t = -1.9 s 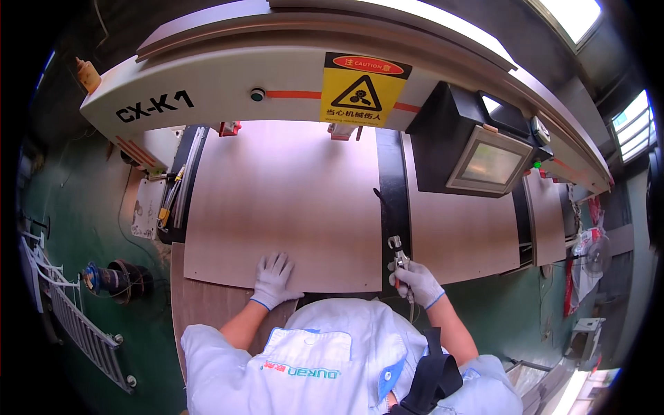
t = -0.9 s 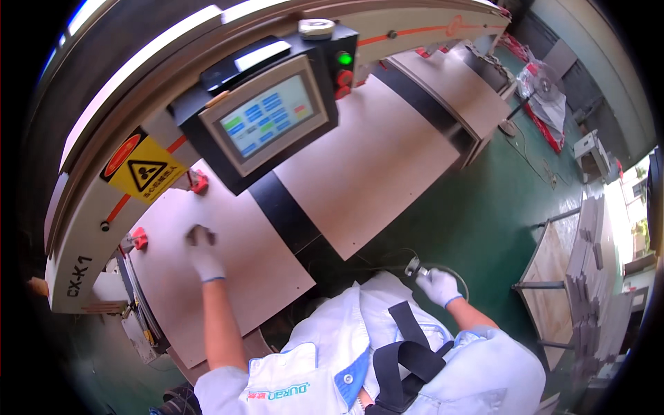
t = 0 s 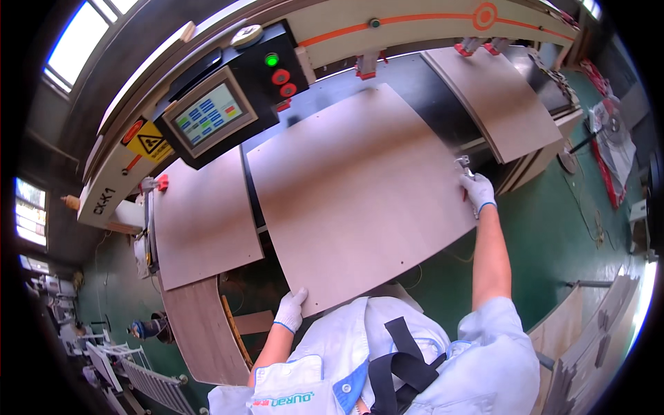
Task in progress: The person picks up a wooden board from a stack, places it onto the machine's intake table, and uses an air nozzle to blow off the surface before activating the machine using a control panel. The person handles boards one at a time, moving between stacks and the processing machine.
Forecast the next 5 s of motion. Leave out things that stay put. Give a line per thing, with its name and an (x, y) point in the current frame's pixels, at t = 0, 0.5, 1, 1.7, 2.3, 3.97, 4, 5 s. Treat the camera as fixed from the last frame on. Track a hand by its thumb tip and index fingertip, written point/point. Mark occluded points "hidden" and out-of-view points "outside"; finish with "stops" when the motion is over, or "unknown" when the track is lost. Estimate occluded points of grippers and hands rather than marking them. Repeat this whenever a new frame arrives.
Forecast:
metal air blow gun with hose: (466, 169) (449, 253) (362, 262) (446, 271) (418, 211) (333, 230) (331, 227) (335, 181)
pale wooden board with drilled holes: (203, 218) (203, 218) (203, 218) (203, 218) (203, 218) (203, 218) (203, 218) (200, 232)
pale wooden board with drilled holes: (358, 192) (340, 215) (308, 228) (343, 221) (346, 175) (346, 153) stops
left hand: (304, 288)/(307, 286) (233, 263)/(243, 256) (265, 312)/(272, 311) (237, 260)/(247, 251) (290, 259)/(296, 260) (255, 269)/(257, 270) (250, 264)/(252, 265) (251, 256)/(255, 258)
right hand: (462, 177)/(467, 182) (439, 258)/(437, 261) (356, 276)/(367, 279) (441, 267)/(436, 278) (414, 212)/(411, 222) (341, 236)/(351, 238) (336, 235)/(347, 236) (331, 185)/(332, 194)

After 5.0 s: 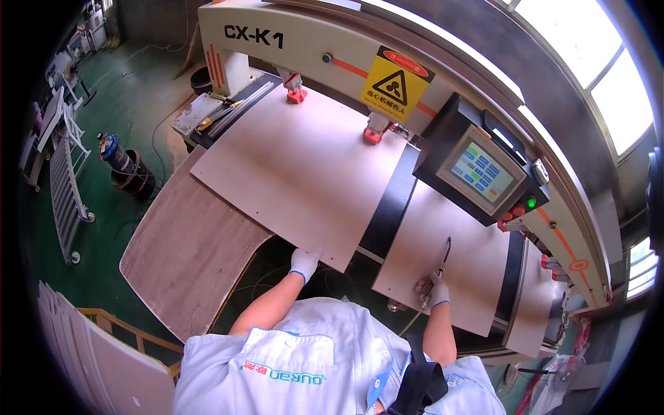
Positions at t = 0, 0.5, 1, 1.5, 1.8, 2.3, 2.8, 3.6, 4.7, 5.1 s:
metal air blow gun with hose: (439, 273) (439, 276) (426, 272) (425, 272) (430, 271) (422, 274) (412, 294) (427, 300) (511, 277) (415, 250)
pale wooden board with drilled holes: (299, 174) (303, 172) (302, 173) (306, 174) (306, 174) (306, 174) (314, 178) (328, 179) (326, 186) (345, 287)
left hand: (322, 247)/(318, 249) (322, 249)/(318, 250) (321, 248)/(317, 251) (320, 246)/(319, 251) (321, 246)/(320, 252) (324, 246)/(323, 253) (318, 245)/(319, 250) (319, 251)/(319, 255) (305, 245)/(308, 244) (239, 338)/(245, 329)
right hand: (433, 272)/(427, 277) (435, 274)/(428, 278) (414, 278)/(418, 283) (415, 279)/(420, 286) (420, 273)/(422, 284) (414, 277)/(414, 284) (408, 298)/(412, 304) (422, 304)/(423, 312) (504, 278)/(497, 288) (411, 261)/(416, 269)

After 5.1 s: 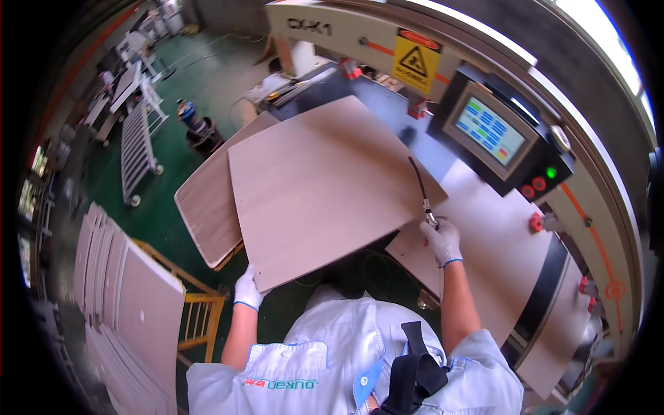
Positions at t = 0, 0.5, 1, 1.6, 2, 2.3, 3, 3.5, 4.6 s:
metal air blow gun with hose: (430, 215) (322, 249) (287, 250) (332, 274) (368, 238) (378, 209) (391, 197) (352, 281) (382, 363)
pale wooden board with drilled holes: (324, 189) (250, 222) (208, 264) (259, 221) (323, 174) (341, 147) (346, 132) (351, 134) (361, 143)
left hand: (252, 264)/(261, 260) (241, 281)/(248, 276) (187, 345)/(193, 340) (204, 259)/(210, 259) (257, 204)/(259, 204) (292, 189)/(281, 175) (300, 178)/(289, 168) (322, 196)/(331, 170) (379, 245)/(387, 222)
right hand: (424, 224)/(430, 236) (317, 262)/(320, 268) (285, 261)/(294, 259) (326, 282)/(327, 290) (360, 245)/(358, 254) (372, 211)/(368, 220) (384, 197)/(382, 208) (345, 284)/(351, 297) (375, 357)/(370, 360)

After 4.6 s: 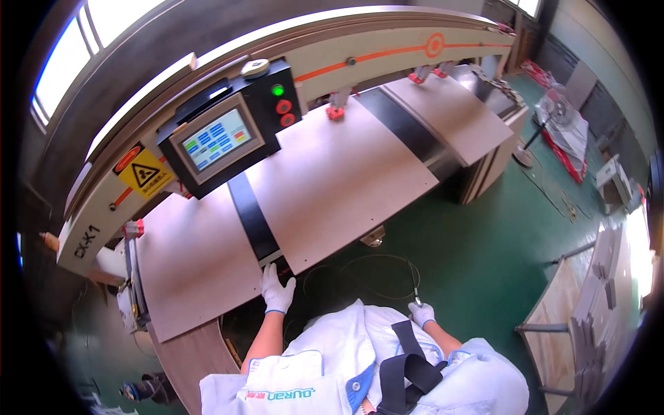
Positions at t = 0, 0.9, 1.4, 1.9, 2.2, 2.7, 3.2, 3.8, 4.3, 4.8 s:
metal air blow gun with hose: (417, 298) (370, 295) (381, 315) (372, 299) (369, 302) (368, 302) (366, 302) (364, 301) (366, 301) (346, 301)
left hand: (292, 280)/(272, 265) (125, 216)/(111, 215) (115, 211)/(110, 211) stops
right hand: (409, 304)/(412, 308) (366, 299)/(379, 298) (370, 318)/(381, 322) (366, 305)/(376, 308) (362, 309)/(373, 311) (361, 309)/(373, 310) (359, 310)/(372, 311) (359, 309)/(372, 311) (361, 309)/(372, 311) (345, 310)/(357, 305)

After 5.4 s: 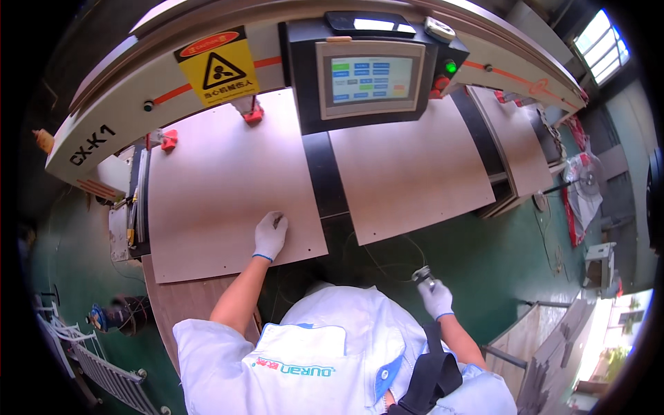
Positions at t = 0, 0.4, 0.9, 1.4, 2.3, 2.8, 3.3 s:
metal air blow gun with hose: (424, 277) (452, 280) (484, 254) (486, 201) (509, 273) (527, 317) (540, 293)
pale wooden board with drilled holes: (409, 169) (411, 166) (412, 158) (411, 158) (444, 224) (478, 274) (495, 271)
left hand: (283, 218)/(280, 213) (357, 226)/(339, 210) (351, 231)/(340, 226) (344, 219)/(343, 226) (354, 188)/(347, 200) (416, 243)/(400, 252) (449, 237)/(439, 240)
right hand: (422, 284)/(430, 287) (446, 285)/(448, 292) (478, 255)/(476, 265) (485, 201)/(480, 210) (503, 278)/(501, 281) (523, 320)/(520, 323) (538, 293)/(536, 297)

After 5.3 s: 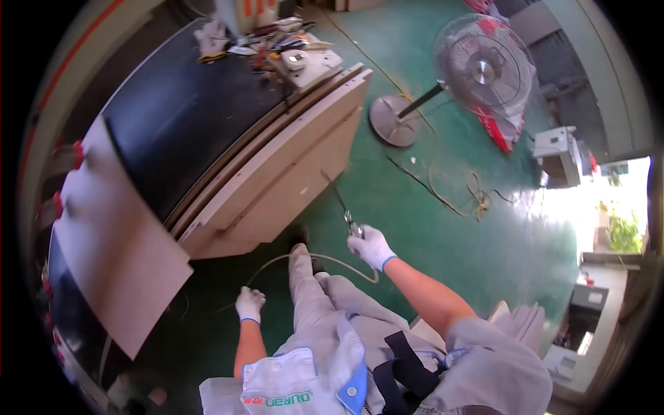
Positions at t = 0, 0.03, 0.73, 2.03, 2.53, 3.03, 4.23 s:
metal air blow gun with hose: (352, 224) (346, 238) (192, 372) (160, 402) (137, 408) (116, 387) outside
left hand: (244, 286)/(251, 287) (252, 296)/(259, 298) outside (109, 392)/(110, 387) (107, 387)/(108, 384) (108, 385)/(108, 382) outside
right hand: (349, 236)/(355, 238) (347, 253)/(353, 254) (203, 380)/(205, 370) (161, 408)/(169, 407) (141, 414)/(145, 411) (122, 394)/(122, 389) outside

